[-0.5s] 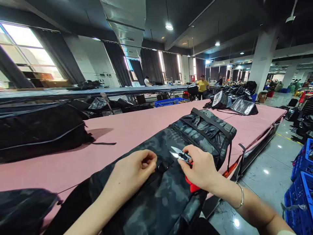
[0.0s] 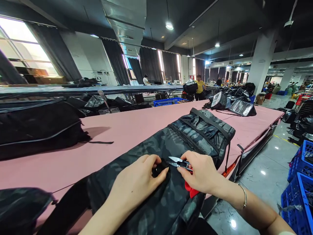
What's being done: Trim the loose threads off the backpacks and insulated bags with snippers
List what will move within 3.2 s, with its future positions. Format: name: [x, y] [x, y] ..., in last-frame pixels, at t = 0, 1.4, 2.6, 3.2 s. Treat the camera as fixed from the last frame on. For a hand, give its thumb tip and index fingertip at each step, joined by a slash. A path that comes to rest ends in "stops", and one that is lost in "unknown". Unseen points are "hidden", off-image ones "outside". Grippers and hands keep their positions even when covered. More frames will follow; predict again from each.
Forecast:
black thread snippers with red cloth: [181, 164] [187, 161] [178, 174] [182, 171]
left hand: [165, 167]/[159, 166] [167, 166]/[166, 166] [166, 165]/[164, 172] [162, 162]/[159, 168]
right hand: [181, 168]/[181, 162] [185, 167]/[187, 161] [179, 180]/[181, 177] [183, 176]/[184, 171]

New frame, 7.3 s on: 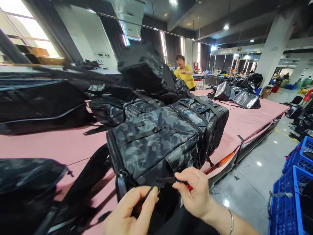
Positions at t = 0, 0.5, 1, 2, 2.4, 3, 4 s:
black thread snippers with red cloth: [176, 181] [177, 182] [177, 182] [174, 184] [172, 187] [174, 187] [175, 184]
right hand: [177, 184]/[174, 179] [179, 186]/[176, 176] [180, 185]/[177, 179] [179, 185]/[178, 180] [175, 189]/[174, 184] [177, 191]/[176, 184] [179, 187]/[179, 183]

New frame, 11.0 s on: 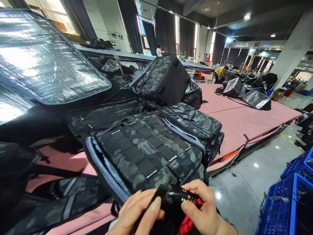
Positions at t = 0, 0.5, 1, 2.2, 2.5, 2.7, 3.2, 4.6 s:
black thread snippers with red cloth: [185, 195] [183, 197] [197, 176] [192, 182] [191, 182] [191, 182] [191, 181] [192, 178]
right hand: [180, 207]/[180, 196] [182, 206]/[179, 194] [195, 181]/[195, 173] [192, 187]/[190, 177] [189, 187]/[189, 177] [189, 186]/[189, 176] [186, 188]/[188, 179] [189, 184]/[190, 175]

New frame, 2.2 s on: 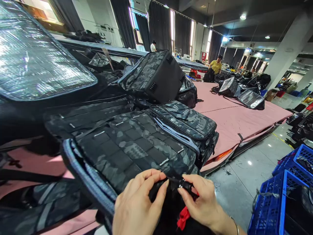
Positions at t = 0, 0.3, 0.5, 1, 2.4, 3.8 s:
right hand: [183, 190]/[182, 180] [181, 190]/[181, 180] [180, 189]/[181, 179] [177, 191]/[180, 181] [181, 187]/[182, 178] [177, 186]/[179, 180]

